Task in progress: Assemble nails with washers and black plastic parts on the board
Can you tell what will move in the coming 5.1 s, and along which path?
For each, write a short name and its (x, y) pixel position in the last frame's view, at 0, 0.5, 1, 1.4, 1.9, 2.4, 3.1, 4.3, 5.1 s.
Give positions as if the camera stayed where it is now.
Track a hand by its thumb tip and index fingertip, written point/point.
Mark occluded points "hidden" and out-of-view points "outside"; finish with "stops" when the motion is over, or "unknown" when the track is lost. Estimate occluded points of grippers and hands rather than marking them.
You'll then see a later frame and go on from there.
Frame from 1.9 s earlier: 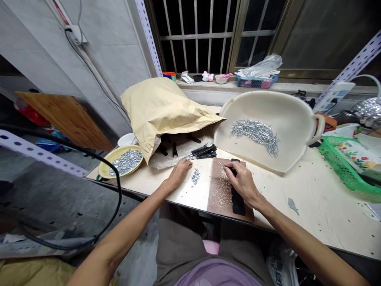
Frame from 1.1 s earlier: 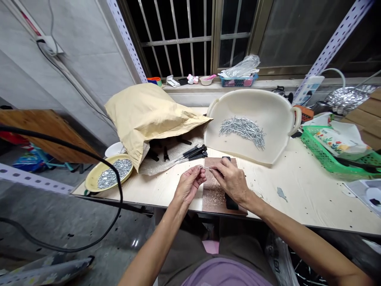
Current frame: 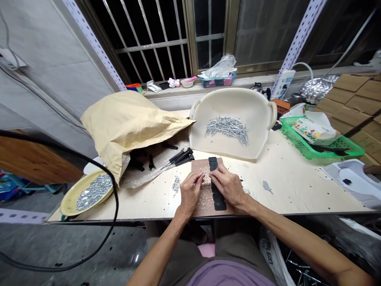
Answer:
black plastic part with metal rod: (213, 176) (226, 172) (224, 163) (225, 162) (213, 151) (225, 164) (224, 167) (228, 175) (236, 186)
left hand: (205, 178)/(206, 173) (211, 177)/(212, 168) (209, 175)/(210, 167) (211, 172)/(213, 166) (206, 171)/(209, 168) (205, 171)/(208, 167) (210, 174)/(217, 167) (209, 178)/(213, 167) (211, 201)/(214, 198)
right hand: (212, 176)/(211, 177) (225, 172)/(224, 172) (223, 162)/(224, 163) (223, 160)/(222, 163) (213, 163)/(215, 170) (222, 165)/(221, 165) (223, 167)/(223, 168) (226, 176)/(226, 177) (233, 187)/(230, 187)

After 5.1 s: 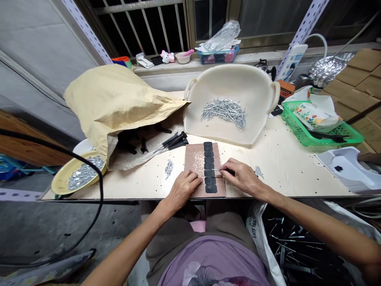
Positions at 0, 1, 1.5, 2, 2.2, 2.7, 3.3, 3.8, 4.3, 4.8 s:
black plastic part with metal rod: (226, 171) (217, 175) (220, 176) (218, 175) (217, 175) (216, 171) (221, 171) (227, 161) (224, 160) (231, 156)
left hand: (200, 185)/(204, 182) (202, 171)/(204, 170) (204, 174)/(206, 172) (203, 175)/(208, 170) (205, 173)/(206, 173) (204, 166)/(201, 171) (210, 168)/(208, 175) (205, 166)/(208, 159) (206, 166)/(210, 157) (214, 160)/(214, 161)
right hand: (224, 171)/(220, 172) (214, 177)/(210, 174) (217, 177)/(213, 177) (216, 176)/(211, 174) (215, 175)/(210, 175) (215, 174)/(211, 169) (225, 172)/(224, 173) (230, 161)/(229, 163) (227, 159)/(226, 161) (233, 156)/(233, 158)

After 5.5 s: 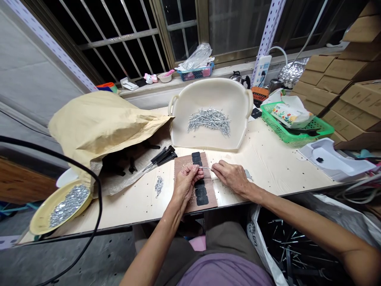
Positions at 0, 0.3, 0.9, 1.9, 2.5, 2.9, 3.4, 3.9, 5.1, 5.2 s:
black plastic part with metal rod: (213, 169) (213, 170) (212, 171) (211, 171) (215, 168) (214, 169) (212, 166) (217, 159) (208, 171) (208, 171)
left hand: (200, 167)/(199, 168) (200, 168)/(199, 166) (201, 166)/(200, 167) (199, 169)/(203, 169) (195, 169)/(196, 176) (199, 172)/(203, 166) (198, 171)/(201, 167) (201, 171)/(203, 170) (196, 169)/(197, 167) (197, 169)/(197, 168)
right hand: (214, 170)/(215, 171) (213, 171)/(214, 172) (214, 171)/(214, 173) (213, 170)/(213, 172) (215, 168)/(216, 169) (214, 168)/(215, 169) (213, 166)/(215, 167) (212, 159)/(209, 157) (206, 171)/(208, 170) (206, 171)/(209, 172)

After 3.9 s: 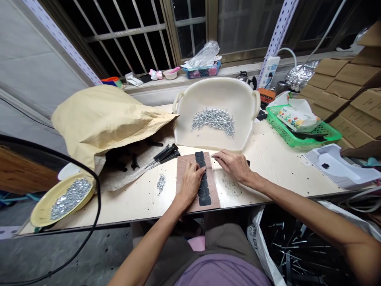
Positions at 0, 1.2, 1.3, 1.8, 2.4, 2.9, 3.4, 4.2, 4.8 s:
black plastic part with metal rod: (221, 159) (212, 171) (212, 171) (212, 171) (215, 172) (216, 164) (215, 164) (231, 163) (215, 169)
left hand: (205, 171)/(207, 169) (201, 168)/(201, 166) (201, 168)/(201, 167) (201, 168)/(201, 167) (202, 169)/(202, 167) (194, 168)/(194, 164) (204, 168)/(206, 167) (209, 168)/(211, 168) (203, 165)/(202, 165)
right hand: (217, 159)/(213, 156) (210, 171)/(212, 170) (210, 171)/(213, 172) (210, 171)/(213, 172) (210, 170)/(212, 174) (212, 164)/(214, 166) (212, 164)/(214, 166) (223, 161)/(223, 162) (212, 169)/(209, 166)

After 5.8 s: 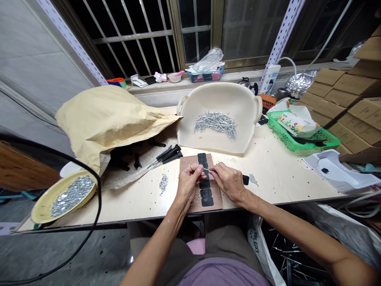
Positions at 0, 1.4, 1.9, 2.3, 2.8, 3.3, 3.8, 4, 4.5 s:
black plastic part with metal rod: (215, 172) (213, 174) (214, 175) (218, 169) (218, 165) (217, 164) (221, 179) (217, 164) (215, 182)
left hand: (205, 167)/(203, 167) (201, 169)/(200, 168) (202, 171)/(201, 171) (198, 169)/(197, 164) (195, 170)/(196, 166) (196, 170)/(196, 167) (196, 170)/(196, 166) (195, 170)/(194, 165) (193, 169)/(192, 164)
right hand: (212, 171)/(211, 171) (208, 173)/(209, 173) (208, 173)/(208, 175) (212, 168)/(214, 170) (213, 165)/(215, 166) (213, 165)/(214, 166) (213, 180)/(213, 179) (212, 175)/(212, 176) (211, 179)/(212, 182)

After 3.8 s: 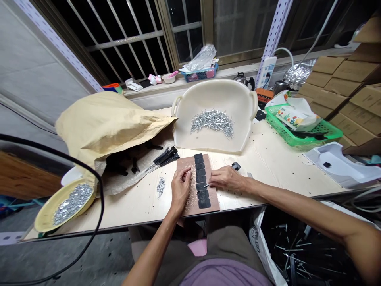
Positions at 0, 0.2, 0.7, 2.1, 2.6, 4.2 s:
black plastic part with metal rod: (217, 180) (213, 165) (211, 184) (226, 179) (217, 174) (203, 173)
left hand: (191, 173)/(191, 168) (189, 172)/(189, 167) (187, 172)/(187, 167) (186, 173)/(190, 170) (181, 176)/(185, 172) (158, 179)/(159, 181)
right hand: (209, 181)/(209, 180) (207, 177)/(208, 178) (206, 181)/(208, 184) (217, 180)/(218, 181) (213, 180)/(212, 181) (198, 175)/(193, 169)

